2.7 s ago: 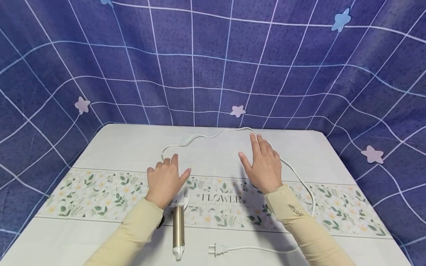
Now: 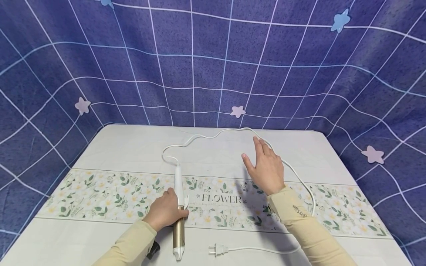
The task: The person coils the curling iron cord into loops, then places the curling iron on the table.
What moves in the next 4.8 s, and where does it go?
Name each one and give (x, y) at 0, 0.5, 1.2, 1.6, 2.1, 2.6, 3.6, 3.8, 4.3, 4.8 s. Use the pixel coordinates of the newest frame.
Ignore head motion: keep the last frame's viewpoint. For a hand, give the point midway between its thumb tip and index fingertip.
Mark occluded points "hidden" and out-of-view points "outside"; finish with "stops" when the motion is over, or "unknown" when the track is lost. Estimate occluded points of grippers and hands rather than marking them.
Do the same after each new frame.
white and gold curling iron with cord: (178, 205) (177, 204) (175, 199) (175, 197) (174, 192) (176, 183) (187, 175) (190, 174) (196, 173) (198, 167)
left hand: (176, 206) (174, 202) (171, 196) (171, 194) (170, 187) (172, 177) (185, 169) (189, 170) (194, 168) (196, 162)
right hand: (245, 145) (247, 146) (249, 148) (249, 148) (250, 147) (249, 148) (247, 147) (246, 144) (246, 141) (239, 139)

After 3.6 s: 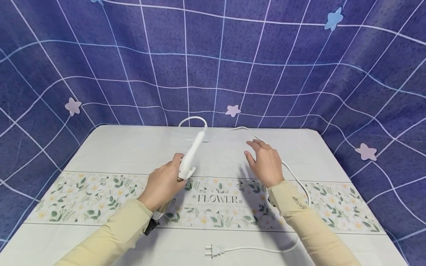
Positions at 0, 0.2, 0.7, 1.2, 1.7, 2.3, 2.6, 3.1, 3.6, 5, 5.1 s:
white and gold curling iron with cord: (182, 176) (185, 175) (191, 174) (193, 168) (196, 161) (199, 157) (200, 156) (203, 155) (202, 151) stops
left hand: (180, 170) (184, 170) (189, 169) (192, 162) (194, 156) (198, 152) (199, 151) (202, 150) (200, 146) stops
right hand: (242, 147) (242, 144) (241, 141) (234, 139) (226, 139) (219, 141) (214, 140) (212, 141) (214, 142) (234, 141) (235, 142)

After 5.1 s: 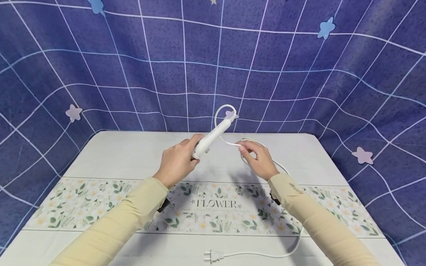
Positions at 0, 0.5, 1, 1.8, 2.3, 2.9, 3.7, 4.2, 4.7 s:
white and gold curling iron with cord: (197, 154) (195, 154) (196, 157) (201, 164) (204, 169) (202, 167) (200, 161) (198, 159) (194, 156)
left hand: (197, 149) (195, 149) (195, 152) (201, 161) (205, 167) (207, 164) (204, 157) (201, 155) (196, 153)
right hand: (233, 146) (239, 147) (247, 146) (238, 134) (231, 127) (235, 128) (238, 150) (235, 155) (243, 158)

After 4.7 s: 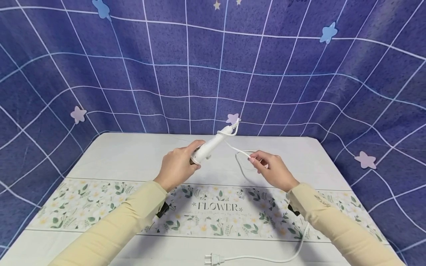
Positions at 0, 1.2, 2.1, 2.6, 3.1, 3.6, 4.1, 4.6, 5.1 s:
white and gold curling iron with cord: (196, 158) (196, 162) (199, 167) (202, 169) (203, 166) (203, 165) (203, 163) (201, 160) (201, 159)
left hand: (199, 155) (194, 158) (199, 164) (202, 166) (201, 163) (203, 162) (203, 161) (201, 157) (199, 159)
right hand: (245, 161) (245, 159) (233, 148) (230, 143) (235, 142) (235, 148) (235, 153) stops

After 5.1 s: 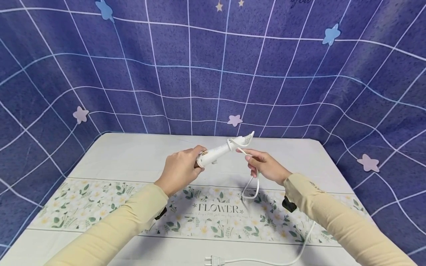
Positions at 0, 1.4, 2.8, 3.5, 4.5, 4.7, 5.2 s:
white and gold curling iron with cord: (202, 160) (205, 162) (200, 162) (200, 167) (206, 170) (205, 169) (205, 166)
right hand: (236, 154) (234, 165) (234, 178) (234, 166) (232, 152) stops

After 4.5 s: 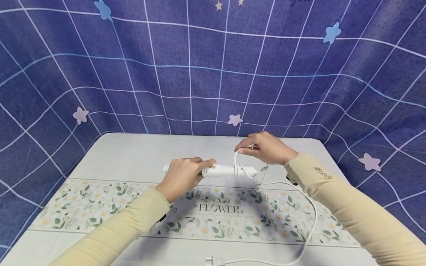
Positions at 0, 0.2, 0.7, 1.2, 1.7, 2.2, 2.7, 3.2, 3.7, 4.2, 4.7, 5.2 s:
white and gold curling iron with cord: (206, 171) (206, 170) (205, 166) (204, 162) (206, 164) (205, 160) (207, 160) (204, 158) (204, 158) (204, 162) (203, 166) (204, 169)
left hand: (204, 168) (205, 166) (205, 165) (206, 161) (208, 163) (206, 158) (205, 159) (202, 155) (201, 156) (201, 160) (200, 165) (201, 167)
right hand: (232, 152) (233, 152) (234, 151) (247, 155) (246, 149) (236, 162) (240, 166) (236, 180) (235, 186) (236, 175) (232, 158) (232, 148)

